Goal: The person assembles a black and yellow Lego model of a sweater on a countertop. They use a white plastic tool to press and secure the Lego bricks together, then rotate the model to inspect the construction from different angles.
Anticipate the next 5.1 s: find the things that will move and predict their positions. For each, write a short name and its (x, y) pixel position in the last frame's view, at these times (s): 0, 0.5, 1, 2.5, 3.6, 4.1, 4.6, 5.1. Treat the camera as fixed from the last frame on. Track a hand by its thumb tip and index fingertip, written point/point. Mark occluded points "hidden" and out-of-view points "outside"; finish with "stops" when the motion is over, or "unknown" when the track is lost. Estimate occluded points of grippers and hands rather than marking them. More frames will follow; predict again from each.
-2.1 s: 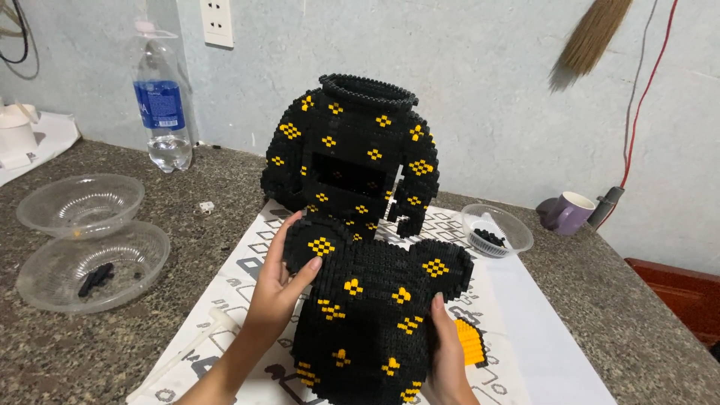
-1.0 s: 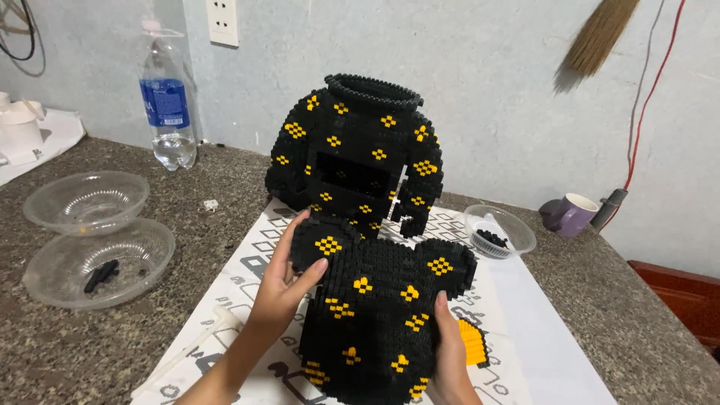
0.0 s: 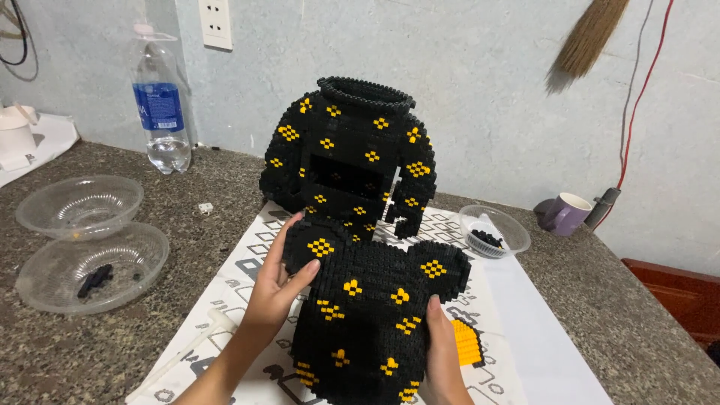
left hand: (314, 264)/(301, 217) (315, 264)/(300, 217) (315, 265)/(301, 216) (322, 272)/(324, 273) (314, 262)/(324, 247) (314, 262)/(326, 251) (316, 265)/(313, 276) (315, 263)/(320, 273)
right hand: (435, 298)/(404, 290) (433, 297)/(402, 291) (435, 297)/(402, 292) (442, 292)/(420, 292) (435, 294)/(407, 292) stops

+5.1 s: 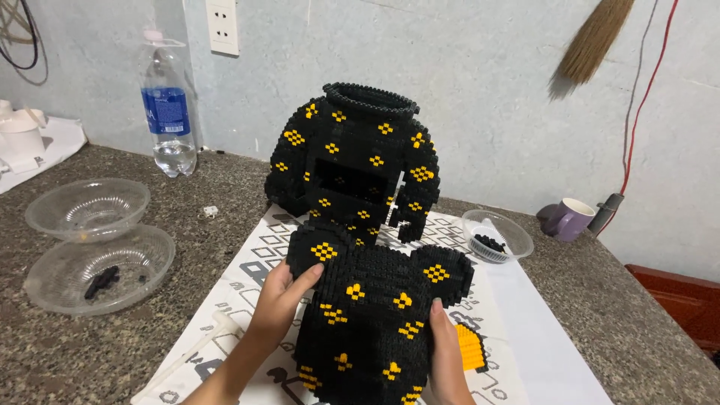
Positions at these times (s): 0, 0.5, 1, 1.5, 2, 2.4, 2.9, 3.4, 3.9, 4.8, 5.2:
left hand: (320, 267)/(324, 276) (317, 266)/(281, 288) (320, 266)/(304, 286) (310, 258)/(309, 266) (314, 264)/(279, 286) (320, 268)/(330, 255) (322, 272)/(331, 268) (326, 275)/(333, 264) (329, 277)/(335, 266) (325, 272)/(338, 261) (321, 272)/(291, 249)
right hand: (438, 300)/(411, 292) (436, 301)/(408, 292) (438, 300)/(407, 294) (433, 299)/(437, 287) (432, 300)/(405, 296) (434, 300)/(403, 300) (440, 297)/(407, 294) (446, 301)/(419, 305) (449, 305)/(447, 307) (445, 298)/(412, 292) (444, 301)/(415, 293)

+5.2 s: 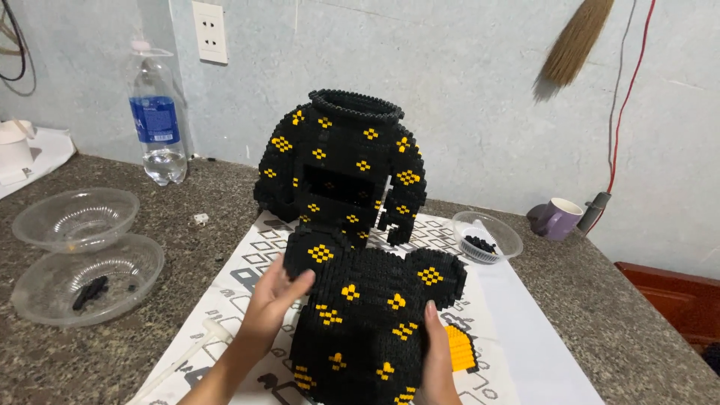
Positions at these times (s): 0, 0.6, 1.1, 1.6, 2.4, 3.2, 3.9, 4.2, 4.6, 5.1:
left hand: (309, 276)/(280, 254) (400, 256)/(419, 242) (401, 260)/(423, 235) (423, 267)/(447, 239) (433, 275)/(448, 255) (303, 262)/(288, 229) (311, 280)/(289, 295) (313, 288)/(322, 265) (316, 287)/(319, 284) (316, 291)/(332, 280)
right hand: (430, 301)/(402, 295) (432, 300)/(399, 287) (429, 302)/(413, 295) (426, 303)/(415, 297) (427, 306)/(400, 314) (425, 298)/(392, 289) (429, 299)/(398, 292) (430, 300)/(402, 289) stops

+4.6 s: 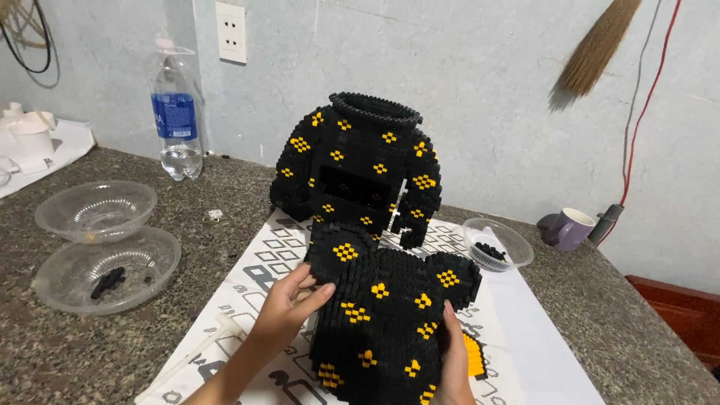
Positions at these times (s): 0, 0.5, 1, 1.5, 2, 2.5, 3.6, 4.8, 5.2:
right hand: (446, 302)/(417, 291) (447, 304)/(419, 292) (450, 303)/(440, 308) (448, 301)/(421, 293) (449, 302)/(435, 303) (447, 301)/(425, 298) (445, 302)/(411, 295) (447, 304)/(419, 293) (447, 304)/(416, 291)

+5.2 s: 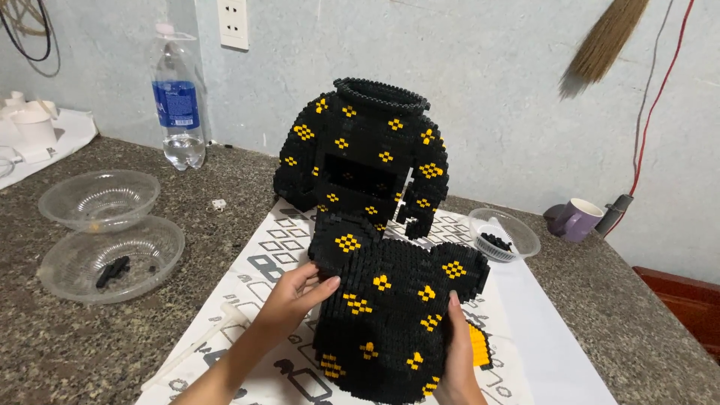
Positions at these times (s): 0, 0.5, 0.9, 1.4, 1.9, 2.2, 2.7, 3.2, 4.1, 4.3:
black and yellow Lego bear head: (387, 307) (385, 308) (386, 308) (386, 308) (385, 310) (387, 309) (371, 300) (366, 292) (372, 306) (370, 305)
small yellow Lego piece with black edge: (480, 348) (480, 348) (480, 348) (480, 348) (480, 348) (480, 348) (480, 348) (460, 330) (449, 323) (454, 320)
left hand: (336, 281)/(348, 274) (336, 281)/(347, 274) (336, 281)/(346, 275) (336, 282)/(344, 283) (324, 263)/(323, 213) (332, 272)/(327, 232) (315, 258)/(325, 255) (307, 256)/(287, 256) (315, 264)/(326, 261) (313, 262)/(322, 268)
right hand: (453, 295)/(422, 282) (452, 296)/(418, 284) (453, 295)/(419, 283) (452, 295)/(419, 284) (453, 289)/(423, 284) (454, 293)/(431, 289) (441, 289)/(410, 293) (433, 326)/(463, 316) (455, 296)/(445, 290) (463, 293)/(453, 298)

